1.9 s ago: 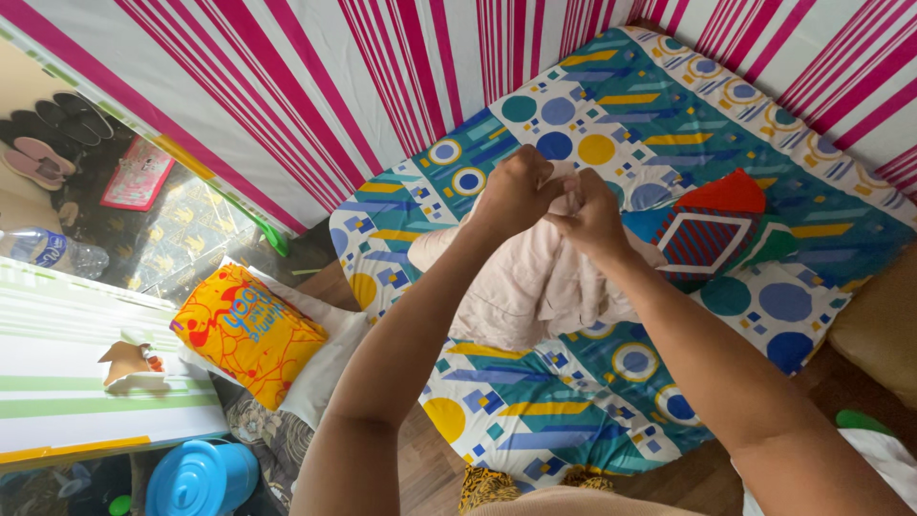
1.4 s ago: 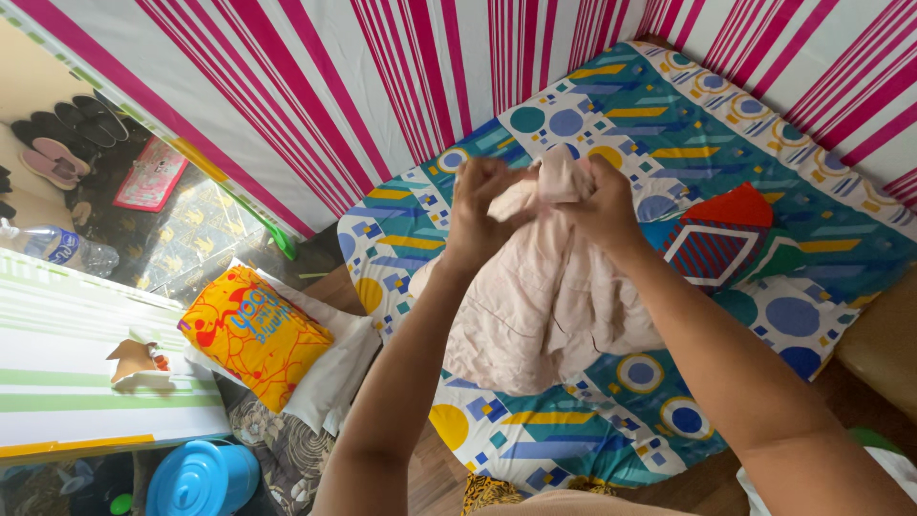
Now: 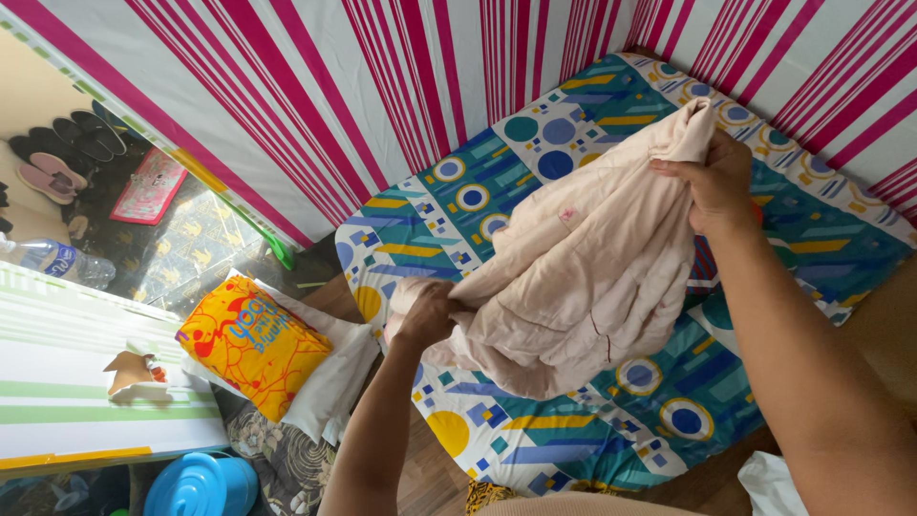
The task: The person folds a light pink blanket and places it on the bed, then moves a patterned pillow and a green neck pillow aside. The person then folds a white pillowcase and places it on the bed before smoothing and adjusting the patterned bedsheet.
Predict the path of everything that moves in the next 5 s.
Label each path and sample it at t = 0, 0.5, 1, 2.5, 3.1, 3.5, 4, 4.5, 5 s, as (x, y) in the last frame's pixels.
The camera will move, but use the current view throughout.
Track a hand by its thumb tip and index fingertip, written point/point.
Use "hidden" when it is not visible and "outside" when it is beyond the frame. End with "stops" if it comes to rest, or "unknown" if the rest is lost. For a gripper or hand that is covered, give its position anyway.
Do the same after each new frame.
light pink quilted blanket: (573, 272) (540, 315) (521, 339) (568, 320) (559, 334) (562, 295) (524, 210) (432, 192) (540, 227)
left hand: (453, 320)/(469, 307) (507, 285)/(503, 274) (529, 295)/(539, 282) (462, 336)/(477, 334) (470, 292)/(483, 291) (433, 226)/(453, 212) (506, 77)/(516, 71) outside (231, 115)/(238, 104)
right hand: (657, 168)/(672, 137) (654, 257)/(667, 247) (542, 318)/(537, 284) (617, 267)/(609, 255) (606, 302)/(600, 289) (652, 255)/(649, 232) (580, 342)/(575, 307) (580, 387)/(554, 327) (855, 212)/(884, 169)

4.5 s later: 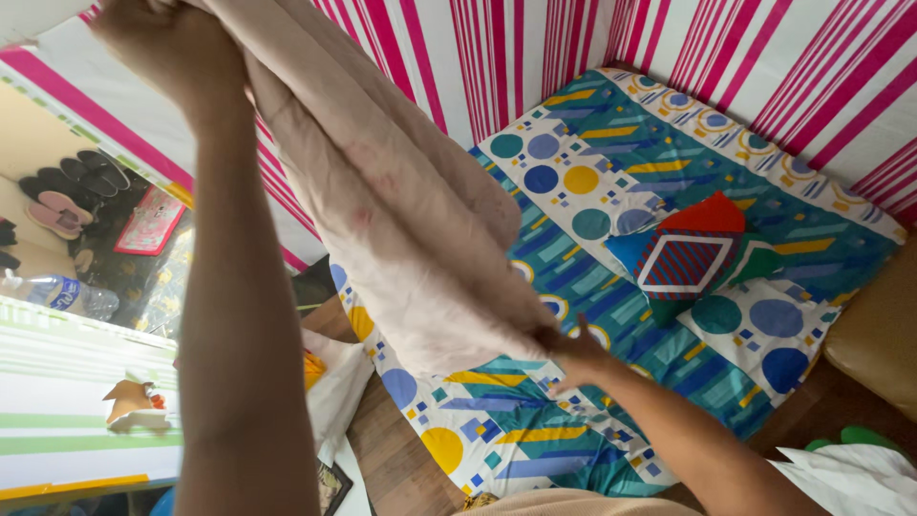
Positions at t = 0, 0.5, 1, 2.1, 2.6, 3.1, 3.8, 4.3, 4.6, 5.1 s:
light pink quilted blanket: (394, 215) (503, 243) (481, 290) (480, 250) (487, 239) (608, 287) (603, 264) (543, 281) (513, 287) (496, 252)
left hand: outside/(178, 19) (207, 153)/(213, 143) (252, 252)/(249, 238) (417, 200)/(417, 217) (431, 144)/(435, 139) (481, 383)/(490, 313) (476, 220)/(470, 192) (366, 249)/(346, 221) (347, 190)/(334, 183) (520, 336)/(473, 285)
right hand: (559, 398)/(531, 340) (810, 216)/(832, 172) (820, 200)/(828, 178) (500, 187)/(504, 161) (532, 201)/(532, 163) (670, 136)/(674, 124) (767, 168)/(787, 133) (683, 200)/(675, 130) (605, 193)/(596, 150) (482, 153)/(486, 136)

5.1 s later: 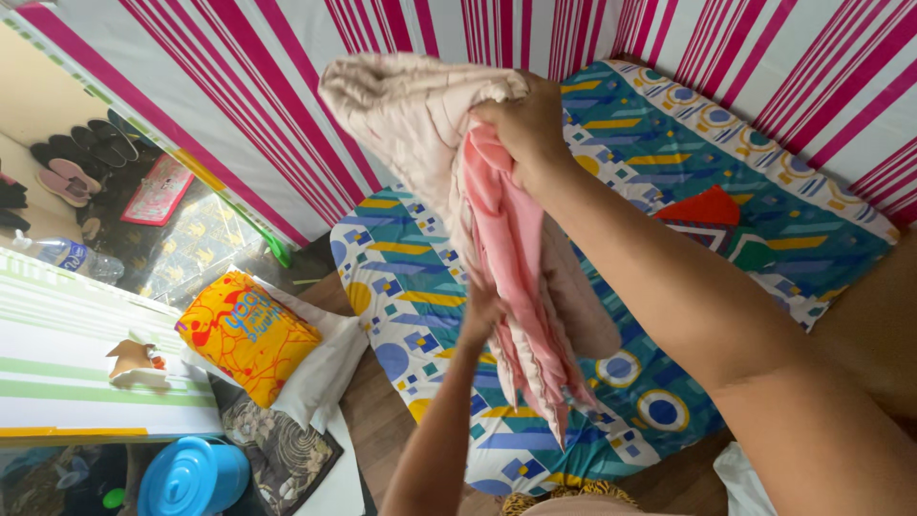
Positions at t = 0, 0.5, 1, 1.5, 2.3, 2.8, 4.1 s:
light pink quilted blanket: (487, 215) (498, 217) (441, 284) (457, 277) (592, 239) (511, 202) (565, 286)
left hand: (509, 303)/(466, 254) (473, 304)/(449, 298) (449, 360)/(407, 332) (454, 357)/(409, 332) (531, 324)/(516, 318) (420, 249)/(417, 246) (569, 326)/(560, 320)
right hand: (475, 111)/(479, 94) (513, 24)/(537, 21) (438, 78)/(459, 69) (459, 57)/(473, 54) (677, 55)/(682, 52) (655, 85)/(648, 83) (685, 253)/(689, 247)

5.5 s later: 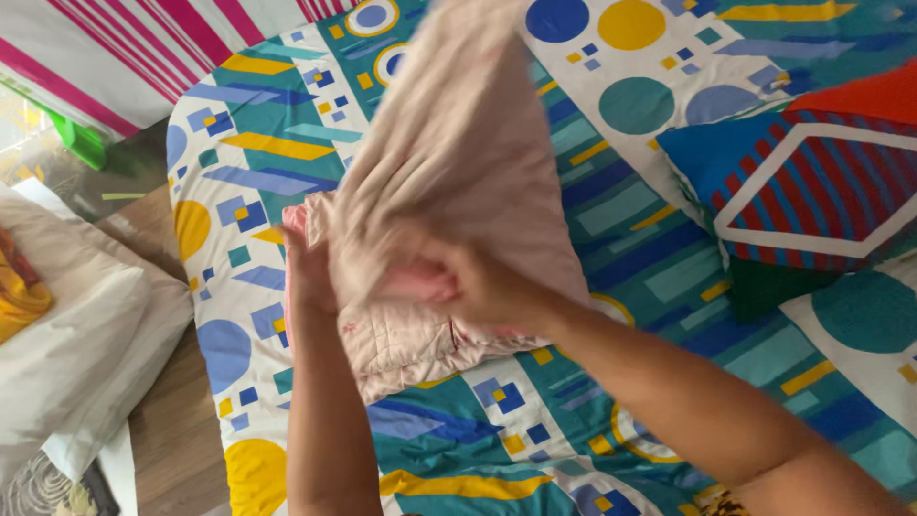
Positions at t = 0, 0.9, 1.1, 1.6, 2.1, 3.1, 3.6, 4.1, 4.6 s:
light pink quilted blanket: (451, 229) (422, 268) stops
red, blue and green patterned pillow: (810, 193) (810, 193) (810, 193) (833, 179) (858, 147) (520, 228) (503, 241) (460, 187) (415, 276)
left hand: (274, 235)/(343, 206) (376, 288)/(335, 263) (415, 303)/(387, 272) (349, 307)/(307, 293) (464, 261)/(421, 235) (494, 253)/(473, 208) (404, 257)/(348, 250) (307, 222)/(296, 217) (304, 335)/(306, 344)
right hand: (431, 292)/(407, 232) (466, 308)/(457, 265) (479, 325)/(471, 285) (764, 247)/(770, 253) (770, 168)/(793, 155) (528, 263)/(526, 216) (645, 240)/(643, 252) (631, 124)/(671, 123) (525, 259)/(547, 224)

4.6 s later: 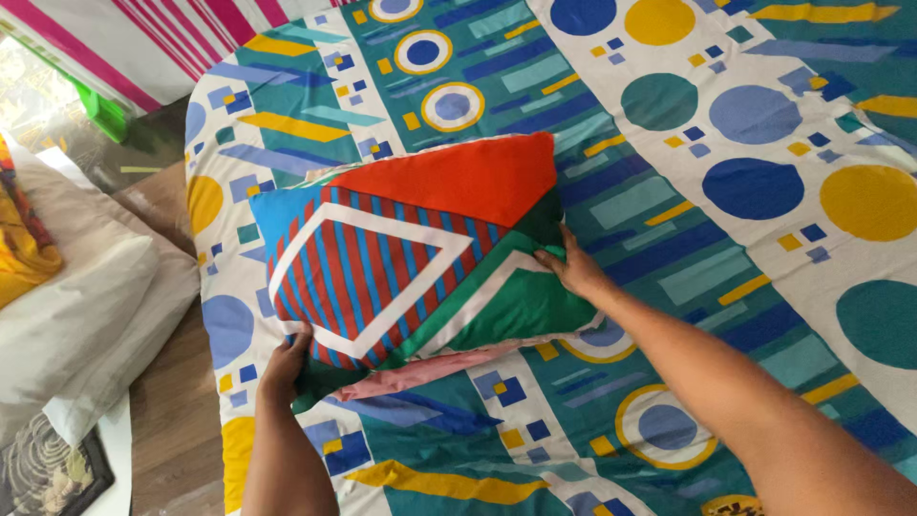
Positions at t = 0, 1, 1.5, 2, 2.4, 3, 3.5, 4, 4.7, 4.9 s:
light pink quilted blanket: (423, 373) (423, 373) (374, 330) (408, 352) (404, 398) hidden hidden hidden outside outside
red, blue and green patterned pillow: (423, 261) (428, 259) (430, 264) (435, 267) (440, 278) (284, 259) (8, 336) outside outside outside
left hand: (308, 314)/(310, 324) (226, 290)/(267, 282) (294, 300)/(320, 304) (298, 308)/(317, 306) (292, 357)/(310, 346) outside/(63, 391) outside outside outside outside
right hand: (536, 250)/(561, 217) (582, 196)/(546, 215) (570, 188)/(540, 199) (566, 185)/(543, 191) (596, 164)/(566, 175) outside outside outside outside outside

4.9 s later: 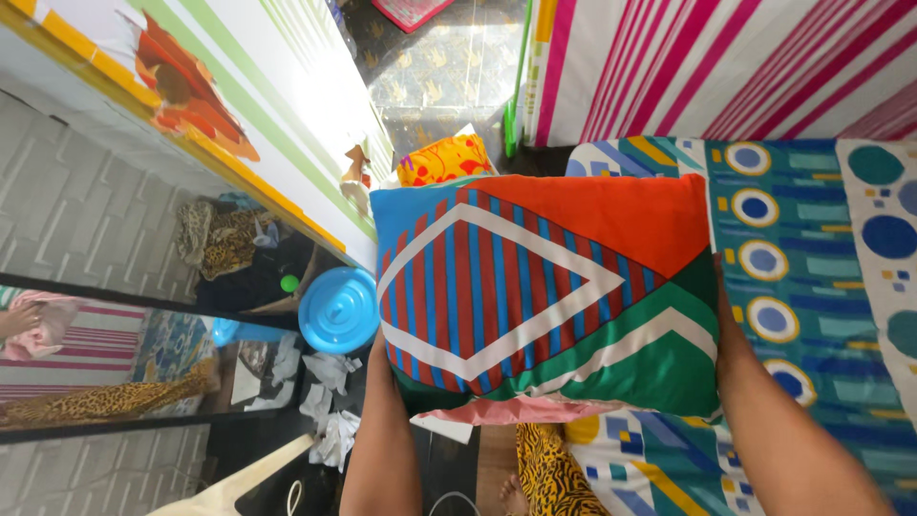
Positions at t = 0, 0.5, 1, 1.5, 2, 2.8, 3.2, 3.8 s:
light pink quilted blanket: (516, 413) (485, 326) (445, 277) (434, 141) stops
red, blue and green patterned pillow: (545, 294) (488, 216) (448, 174) (422, 183) (425, 180) (444, 189) stops
white pillow in a loose pillowcase: (489, 285) (489, 285) (489, 285) (489, 285) (489, 285) (524, 261) (522, 287) (522, 287)
left hand: (384, 290)/(401, 286) (353, 237)/(371, 238) (338, 192)/(347, 201) (442, 234)/(427, 213) (447, 232)/(428, 216) (549, 258)/(544, 253) (660, 379)/(661, 369) outside/(759, 476)
right hand: (700, 252)/(671, 251) (612, 179)/(592, 187) (554, 155)/(550, 162) (471, 242)/(456, 213) (472, 237)/(461, 214) (549, 289)/(563, 275) (643, 414)/(666, 397) outside

